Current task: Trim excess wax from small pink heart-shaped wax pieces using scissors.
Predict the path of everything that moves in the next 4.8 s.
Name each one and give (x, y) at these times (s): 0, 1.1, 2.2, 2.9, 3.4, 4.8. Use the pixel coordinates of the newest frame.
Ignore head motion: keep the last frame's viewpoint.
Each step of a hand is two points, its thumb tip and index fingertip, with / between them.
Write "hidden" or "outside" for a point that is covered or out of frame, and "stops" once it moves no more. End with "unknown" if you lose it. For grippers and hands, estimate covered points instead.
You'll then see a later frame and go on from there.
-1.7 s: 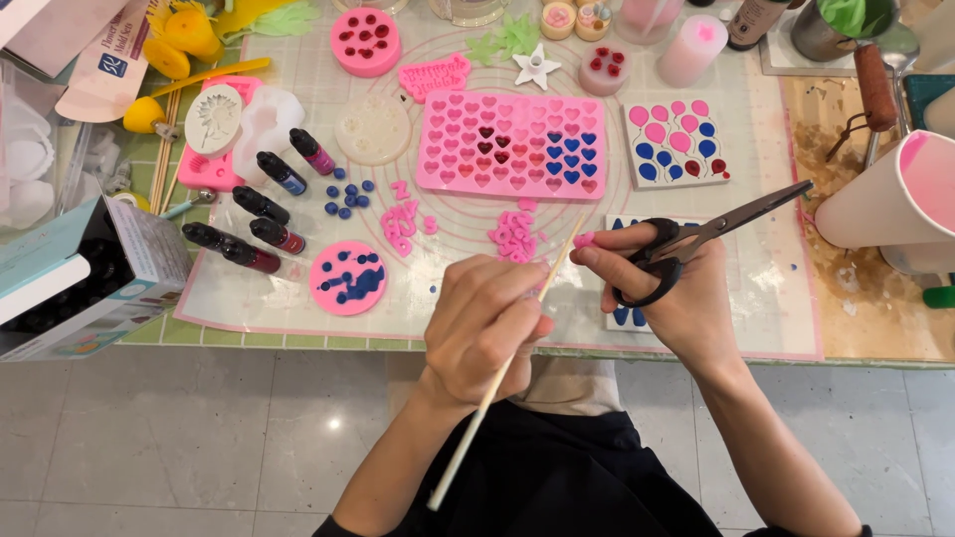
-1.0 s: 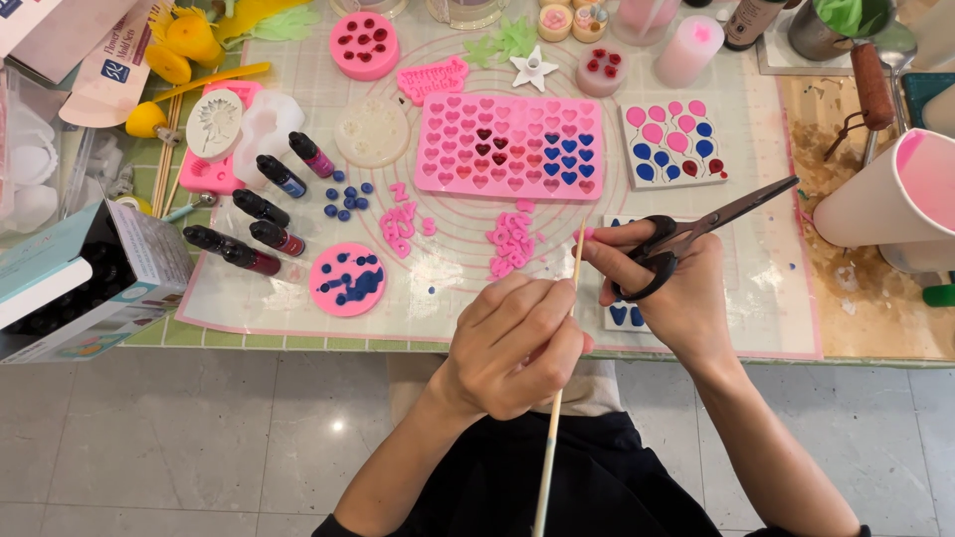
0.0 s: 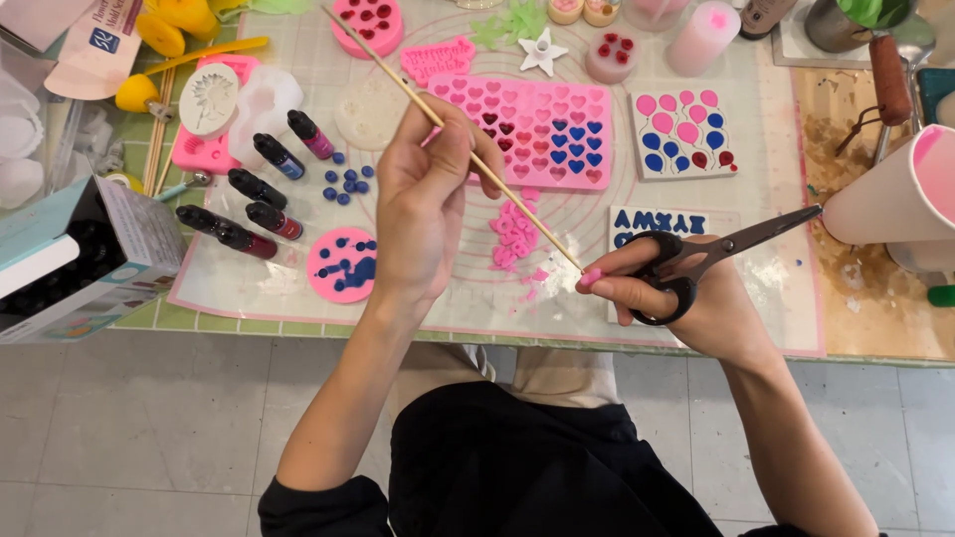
black-handled scissors: (713, 251) (700, 256) (688, 275) (664, 274) (664, 271) (677, 250)
wooden skewer with stained end: (452, 137) (496, 170) (521, 179) (529, 165) (530, 174) (452, 229)
small pink wax piece: (589, 277) (585, 289) (581, 304) (577, 309) (577, 308) (585, 291)
left hand: (455, 122)/(465, 137) (488, 143)/(496, 157) (521, 153)/(524, 166) (540, 145)/(541, 162) (544, 155)/(543, 174) (536, 244)/(529, 248)
right hand: (602, 288)/(596, 279) (598, 295)/(593, 289) (596, 313)/(592, 300) (592, 321)/(586, 310) (592, 322)/(590, 313) (598, 306)/(598, 299)

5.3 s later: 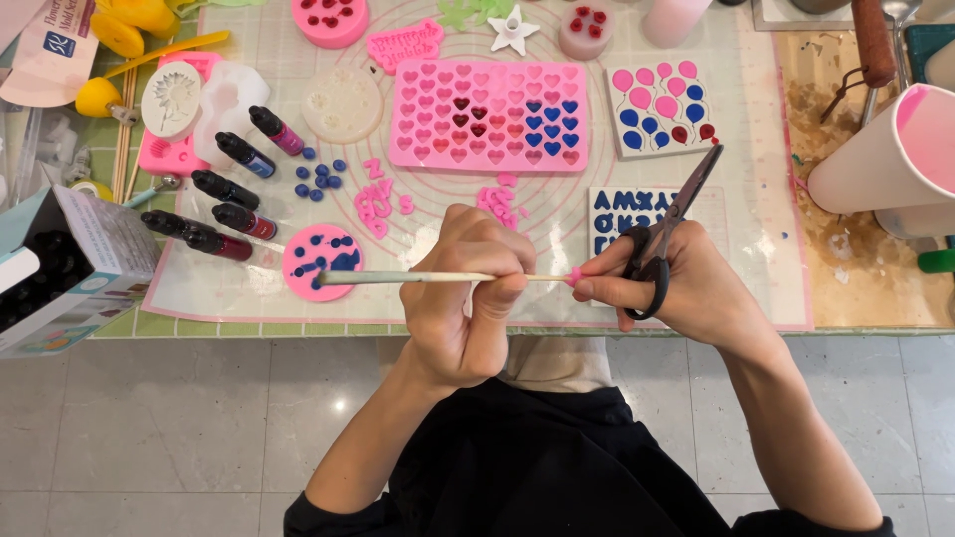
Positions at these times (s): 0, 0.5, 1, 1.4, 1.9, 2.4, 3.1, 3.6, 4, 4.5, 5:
black-handled scissors: (666, 230) (667, 230) (689, 236) (856, 268) (859, 229) (698, 257) (658, 265) (660, 248) (582, 253) (572, 248) (689, 239)
wooden skewer with stained end: (445, 277) (435, 272) (435, 220) (751, 166) (756, 225) stops
small pink wax piece: (575, 276) (574, 276) (595, 277) (699, 303) (712, 224) (601, 226) (554, 277) (559, 259) (484, 298) (481, 267) (592, 256)
left hand: (527, 270)/(512, 269) (521, 265)/(512, 264) (508, 222)/(508, 225) (721, 214)/(758, 190) (695, 166)/(707, 165) (591, 230)/(597, 219) (547, 281)/(553, 275) (541, 267)/(552, 257) (468, 277)/(477, 277) (449, 284)/(457, 288) (411, 268)/(399, 253)
right hand: (587, 290)/(586, 285) (589, 288)/(585, 283) (608, 289)/(605, 283) (725, 311)/(710, 304) (734, 231)/(720, 229) (606, 244)/(607, 232) (567, 288)/(550, 285) (570, 269)/(556, 272) (516, 282)/(497, 260) (501, 276)/(490, 277) (603, 267)/(595, 267)

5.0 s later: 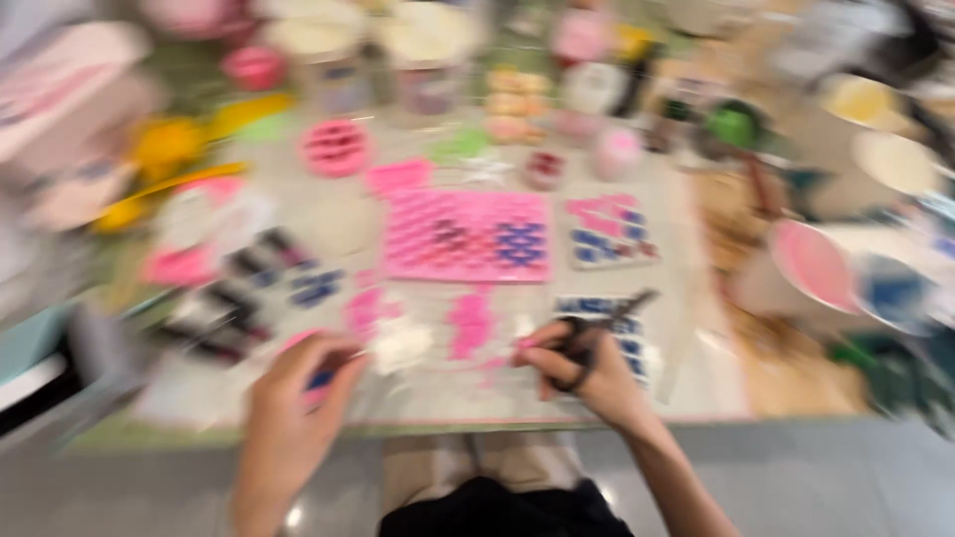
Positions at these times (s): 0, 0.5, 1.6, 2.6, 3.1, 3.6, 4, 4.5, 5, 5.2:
black-handled scissors: (600, 327) (661, 342) (654, 337) (647, 296) (590, 272) (605, 276) (618, 287) (645, 296) stops
small pink wax piece: (524, 345) (600, 338) (594, 332) (576, 303) (533, 283) (544, 288) (554, 298) (571, 304) stops
light blue ball-tipped modeling tool: (91, 307) (91, 307) (91, 307) (91, 307) (91, 307) (75, 308) outside (12, 247) hidden hidden
left hand: (361, 361)/(351, 348) (451, 316)/(450, 303) (408, 311)/(402, 296) (0, 194)/outside (81, 303)/(70, 296) (87, 326)/(73, 313) (19, 191)/(18, 198) (40, 220)/(26, 229) (65, 270)/(62, 268) (73, 293)/(55, 269)
right hand: (533, 354)/(527, 354) (605, 344)/(600, 344) (597, 338)/(591, 339) (585, 311)/(581, 307) (540, 288)/(538, 294) (553, 292)/(549, 294) (562, 303)/(557, 306) (580, 310)/(572, 309) stops

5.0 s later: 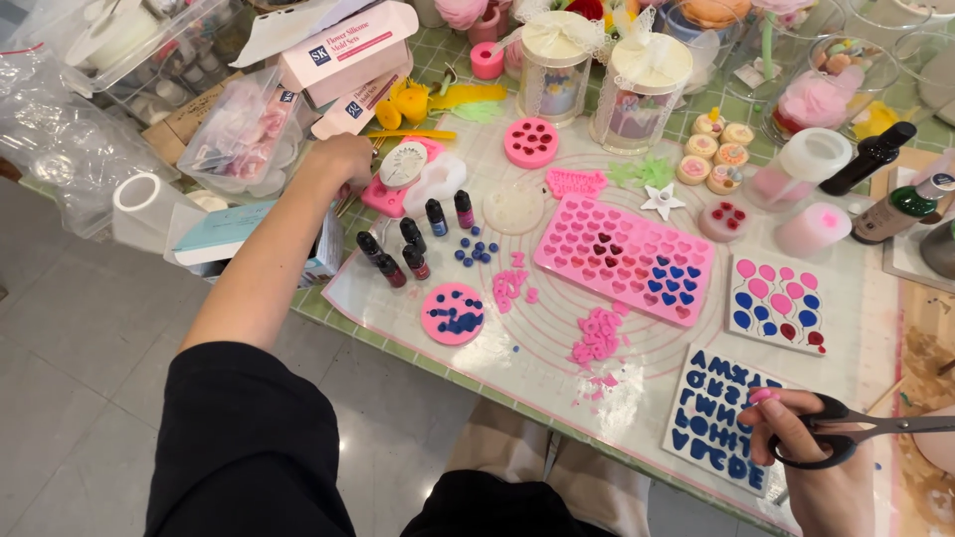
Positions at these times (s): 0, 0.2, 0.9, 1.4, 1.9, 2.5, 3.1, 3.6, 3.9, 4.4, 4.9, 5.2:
black-handled scissors: (873, 427) (868, 426) (874, 436) (849, 434) (793, 419) (766, 409) (776, 398) (790, 396) (770, 397) (749, 393) stops
plain wooden skewer: hidden hidden hidden hidden hidden (599, 255) (595, 294) (539, 295) (555, 304) (611, 276) (628, 281) (631, 282)
small pink wax piece: (762, 395) (759, 394) (763, 405) (745, 406) (695, 392) (650, 406) (657, 403) (683, 389) (667, 394) (646, 407) stops
left hand: (353, 190)/(351, 187) (352, 207)/(348, 187) (353, 203)/(355, 181) (353, 166)/(339, 161) unknown
right hand: (773, 401)/(761, 396) (769, 402)/(758, 399) (772, 414)/(761, 407) (755, 414)/(744, 412) (702, 404)/(696, 396) (657, 415)/(658, 408) (665, 410)/(658, 406) (693, 398)/(687, 395) (679, 403)/(672, 399) (659, 414)/(653, 413) stops

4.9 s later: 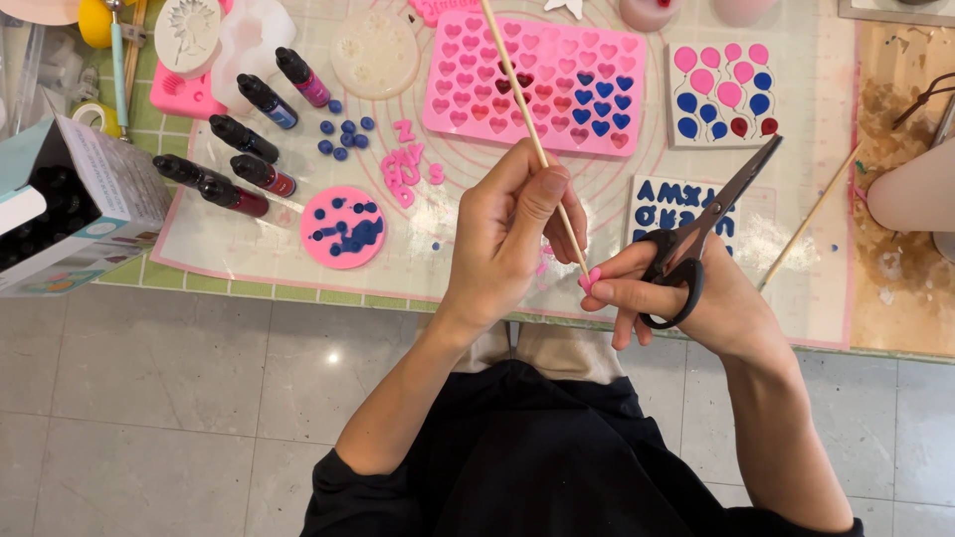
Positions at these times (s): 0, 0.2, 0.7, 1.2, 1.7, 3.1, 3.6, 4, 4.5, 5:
black-handled scissors: (701, 228) (703, 229) (703, 229) (704, 230) (699, 232) (787, 216) (736, 212) (709, 231) (682, 206) (661, 244)
plain wooden skewer: (531, 131) (535, 132) (524, 132) (532, 131) (539, 131) (622, 169) (601, 205) stops
small pink wax piece: (589, 279) (589, 279) (590, 280) (592, 282) (591, 284) (689, 225) (631, 217) (614, 217) (385, 171) hidden
left hand: (551, 169)/(564, 200) (555, 171)/(565, 202) (548, 168)/(564, 196) (553, 168)/(567, 196) (560, 168)/(570, 201) (655, 197)/(631, 208) (629, 204)/(615, 218) (603, 205)/(592, 210) (399, 170)/(382, 176) (523, 237)/(513, 217)
right hand: (603, 286)/(598, 286) (602, 287)/(597, 286) (603, 288)/(598, 288) (604, 290)/(601, 288) (604, 290)/(600, 291) (712, 219)/(695, 236) (639, 223)/(629, 225) (626, 238)/(625, 226) (681, 241)/(707, 217) (637, 287)/(630, 278)

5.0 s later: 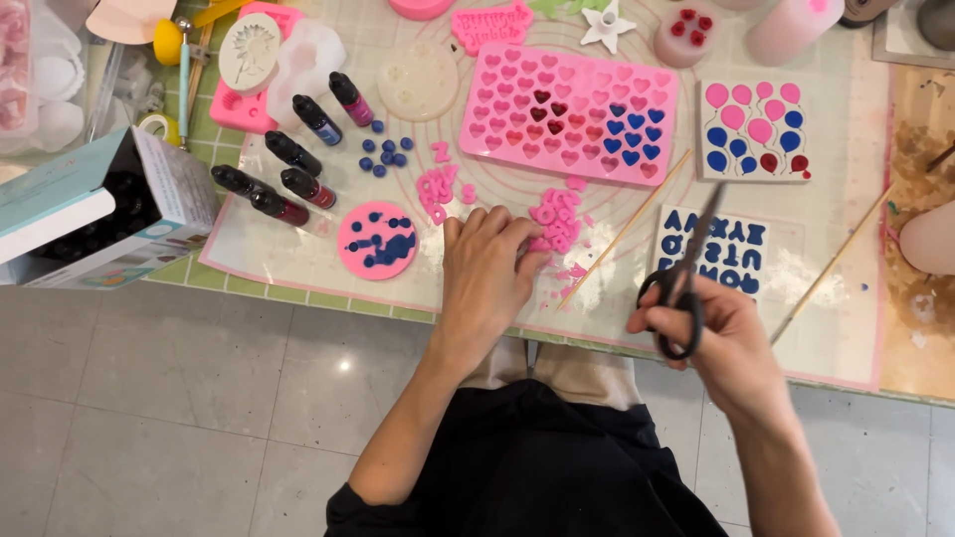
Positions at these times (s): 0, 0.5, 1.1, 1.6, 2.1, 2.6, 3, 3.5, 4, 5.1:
black-handled scissors: (685, 268) (611, 313) (602, 306) (605, 309) (605, 310) (608, 340) (613, 348) (622, 348) (625, 334) (629, 332)
small pink wax piece: (540, 243) (564, 239) (604, 262) (608, 262) (551, 241) (552, 277) (558, 291) (564, 294) (573, 266) (579, 268)
left hand: (547, 254)/(539, 234) (544, 248)/(553, 235) (585, 264)/(585, 257) (588, 264)/(589, 258) (535, 253)/(550, 227) (536, 267)/(543, 244) (551, 284)/(556, 259) (563, 291)/(566, 268) (558, 265)/(566, 247) (567, 262)/(574, 252)
right hand: (659, 310)/(652, 300) (591, 354)/(581, 352) (573, 354)/(576, 347) (573, 343)/(584, 351) (604, 358)/(600, 363) (594, 392)/(620, 384) (598, 396)/(660, 384) (603, 391)/(677, 386) (605, 375)/(670, 376) (607, 373)/(669, 377)

